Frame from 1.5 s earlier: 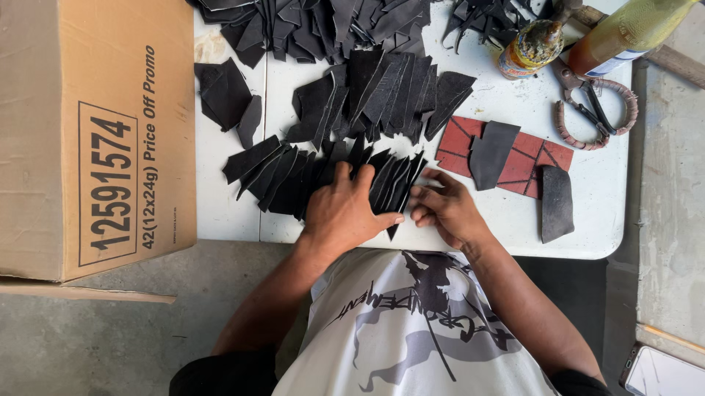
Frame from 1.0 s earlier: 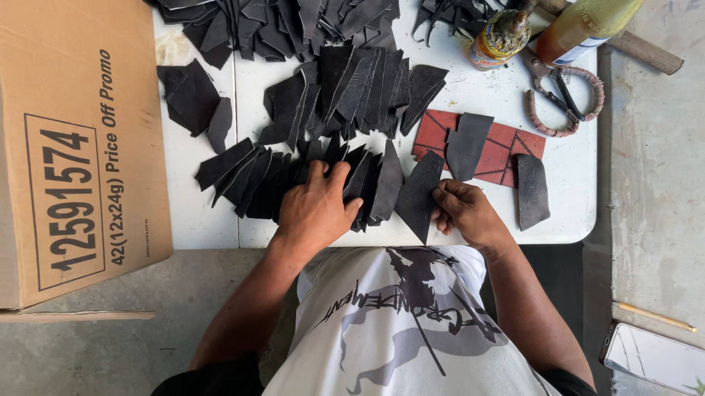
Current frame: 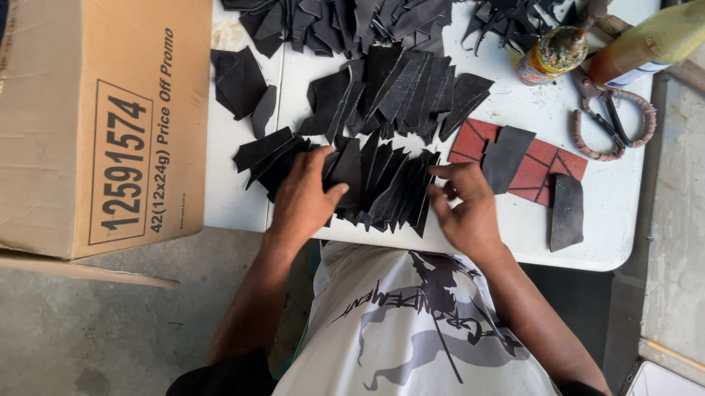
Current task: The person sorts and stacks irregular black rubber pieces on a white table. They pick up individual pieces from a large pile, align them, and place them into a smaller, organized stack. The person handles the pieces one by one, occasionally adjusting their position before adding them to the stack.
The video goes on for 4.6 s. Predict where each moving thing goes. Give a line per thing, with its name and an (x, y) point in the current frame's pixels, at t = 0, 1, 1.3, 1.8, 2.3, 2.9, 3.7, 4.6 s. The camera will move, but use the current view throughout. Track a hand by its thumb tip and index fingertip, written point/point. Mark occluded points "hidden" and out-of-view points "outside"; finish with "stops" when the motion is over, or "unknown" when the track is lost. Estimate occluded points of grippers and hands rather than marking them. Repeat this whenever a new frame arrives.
small angular black rubber piece: (261, 148) (261, 148) (261, 148) (261, 148) (261, 148) (252, 146) (252, 149) (246, 139)
left hand: (343, 187)/(326, 147) (282, 174)/(271, 165) (318, 192)/(299, 180) (285, 183)/(280, 176) (272, 178)/(276, 166) (243, 168)/(235, 157) (277, 164)/(275, 160) (245, 132)/(250, 132)
right hand: (432, 189)/(433, 169) (370, 215)/(373, 199) (341, 226)/(331, 196) (339, 207)/(324, 177) (337, 205)/(317, 183) (340, 206)/(325, 182) (295, 168)/(283, 135) (305, 172)/(298, 162)

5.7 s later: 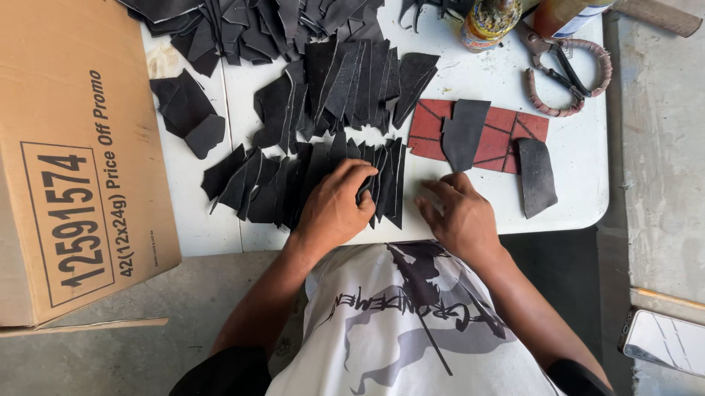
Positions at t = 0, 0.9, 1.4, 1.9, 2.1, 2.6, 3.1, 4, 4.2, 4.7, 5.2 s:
notched black rubber piece: (465, 134) (465, 134) (465, 134) (465, 134) (465, 134) (465, 134) (465, 134) (449, 135) (453, 137) (455, 138) (436, 119)
pointed black rubber piece: hidden (425, 195) (385, 202) (334, 187) (403, 194) (478, 185) (474, 167) (486, 149) (486, 146) (485, 145) (538, 159)
kite-shaped black rubber piece: (395, 185) (442, 193) (403, 192) (394, 183) (398, 205) stops
left hand: (366, 193)/(372, 168) (402, 212)/(384, 188) (378, 217)/(364, 215) (332, 197)/(334, 183) (406, 217)/(394, 198) (484, 183)/(481, 133) (473, 152)/(462, 138) (436, 178)/(462, 123) (436, 185)/(459, 125) (445, 188)/(457, 128) (445, 132)/(444, 125)
right hand: (421, 202)/(427, 186) (435, 210)/(433, 183) (406, 207)/(405, 189) (403, 189)/(422, 178) (398, 227)/(408, 193) (456, 190)/(467, 142) (471, 192)/(489, 165) (464, 177)/(480, 143) (469, 177)/(481, 142) (466, 177)/(479, 142) (516, 166)/(509, 154)

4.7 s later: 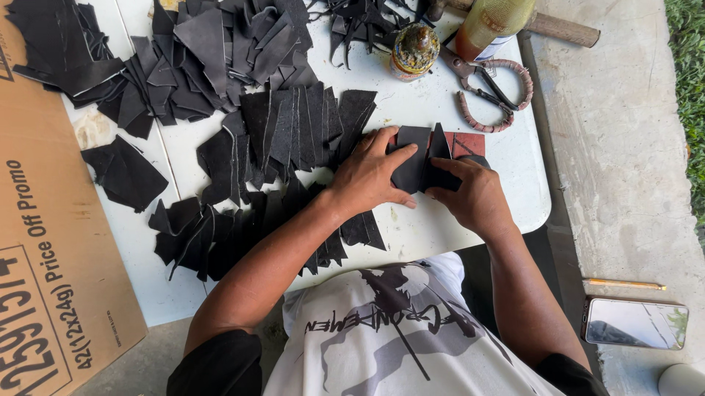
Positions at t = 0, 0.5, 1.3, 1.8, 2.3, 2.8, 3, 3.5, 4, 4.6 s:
notched black rubber piece: (411, 158) (387, 145) (376, 143) (403, 143) (408, 145) (405, 146) (401, 139) (393, 150) (399, 158) (396, 156)
pointed black rubber piece: (441, 161) (487, 172) (446, 166) (458, 165) (458, 166) (455, 166) (443, 162) (448, 165) (439, 167) (434, 166)
left hand: (411, 206)/(411, 148) (398, 157)/(398, 148) (403, 170)/(398, 156) (409, 192)/(411, 158) (414, 194)/(412, 165) (412, 194)/(409, 161) (414, 182)/(399, 151) (406, 172)/(408, 150) (408, 183)/(407, 151) (404, 186)/(402, 155)
right hand: (428, 194)/(435, 159) (468, 181)/(461, 170) (421, 188)/(416, 184) (434, 197)/(431, 155) (433, 198)/(430, 157) (437, 202)/(430, 155) (424, 182)/(438, 151) (431, 184)/(429, 172) (423, 189)/(428, 154) (421, 190)/(429, 157)

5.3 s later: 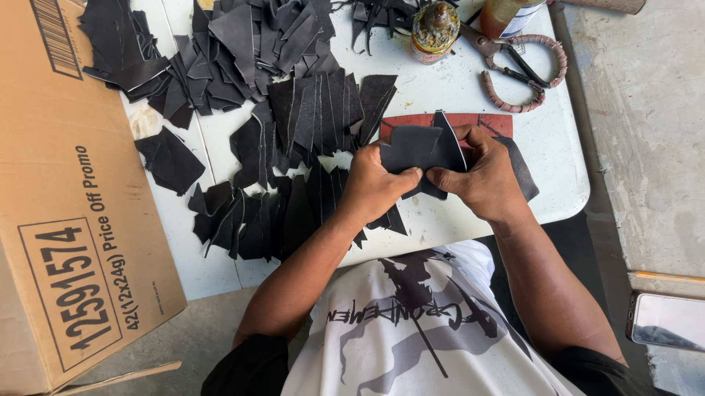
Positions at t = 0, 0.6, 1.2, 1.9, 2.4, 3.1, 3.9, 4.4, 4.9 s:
notched black rubber piece: (408, 152) (403, 156) (404, 157) (400, 182) (403, 183) (410, 183) (406, 188) (410, 187) (412, 187)
pointed black rubber piece: (446, 156) (446, 166) (446, 167) (437, 183) (441, 182) (441, 183) (443, 192) stops
left hand: (417, 171)/(417, 162) (414, 166)/(417, 151) (418, 166)/(417, 131) (411, 162)/(415, 149) (416, 167)/(417, 142) (421, 163)/(419, 137) (421, 160)/(426, 143) (422, 155)/(427, 143) (424, 163)/(428, 143)
right hand: (429, 176)/(440, 147) (438, 172)/(439, 160) (438, 168)/(442, 154) (432, 179)/(436, 170) (435, 171)/(439, 165) (428, 166)/(445, 162) (438, 165)/(440, 162) (445, 154)/(442, 154) (443, 154)/(444, 153)

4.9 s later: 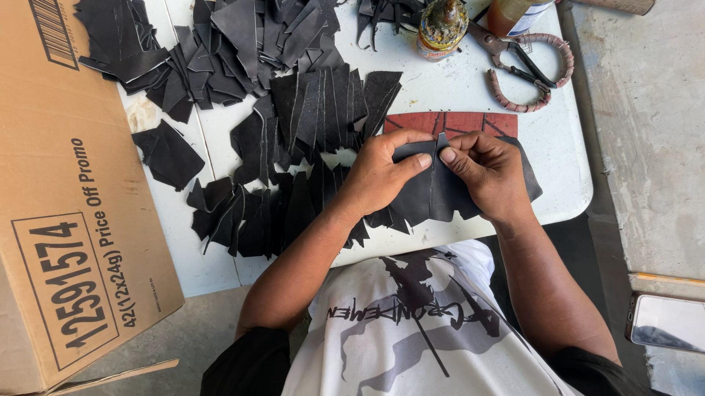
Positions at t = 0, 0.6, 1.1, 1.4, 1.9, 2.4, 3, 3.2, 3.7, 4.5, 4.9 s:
notched black rubber piece: (414, 185) (418, 183) (414, 182) (414, 184) (419, 176) (420, 183) (414, 139) stops
pointed black rubber piece: (448, 187) (448, 188) (449, 187) (452, 192) (456, 175) (457, 181) (439, 144) (440, 140) (439, 139) (431, 134) (433, 128)
left hand: (427, 160)/(431, 141) (430, 153)/(434, 143) (426, 163)/(429, 127) (429, 164)/(424, 133) (428, 163)/(421, 128) (432, 171)/(429, 141) (430, 130)/(417, 86) (420, 148)/(419, 109) stops
right hand: (446, 152)/(447, 152) (447, 152)/(448, 152) (449, 159)/(449, 158) (454, 163)/(453, 162) (452, 167)/(456, 149) (453, 177)/(461, 151) (461, 164)/(460, 142) (429, 183)/(433, 147) (427, 186)/(430, 144) (429, 167)/(426, 134) (428, 162)/(429, 125)

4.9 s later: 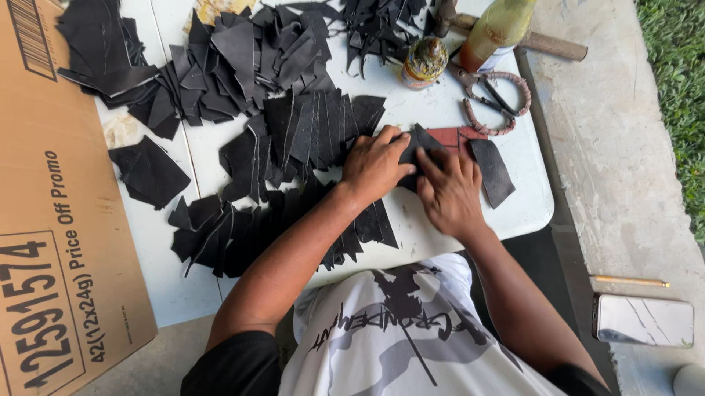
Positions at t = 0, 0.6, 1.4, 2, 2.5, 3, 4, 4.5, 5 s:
notched black rubber piece: (407, 160) (412, 162) (410, 170) (145, 175) (151, 175) stops
pointed black rubber piece: (426, 152) (432, 155) (434, 165) (166, 166) (173, 170) stops
kite-shaped black rubber piece: (381, 223) (381, 223) (381, 223) (381, 223) (381, 223) (381, 223) (381, 223) (375, 219) (405, 205)
left hand: (412, 173)/(407, 139) (415, 173)/(411, 136) (403, 166)/(399, 143) (130, 161)/(118, 146) (284, 182)/(277, 161) (363, 201)/(358, 185) (351, 202)/(342, 180) (361, 236)/(347, 208) (363, 221)/(356, 205)
right hand: (421, 183)/(420, 150) (423, 179)/(426, 146) (422, 209)/(422, 192) (427, 212)/(436, 217) (411, 209)/(412, 206) (391, 184)/(396, 175) (434, 178)/(439, 171) (379, 227)/(390, 209) (401, 233)/(416, 195)

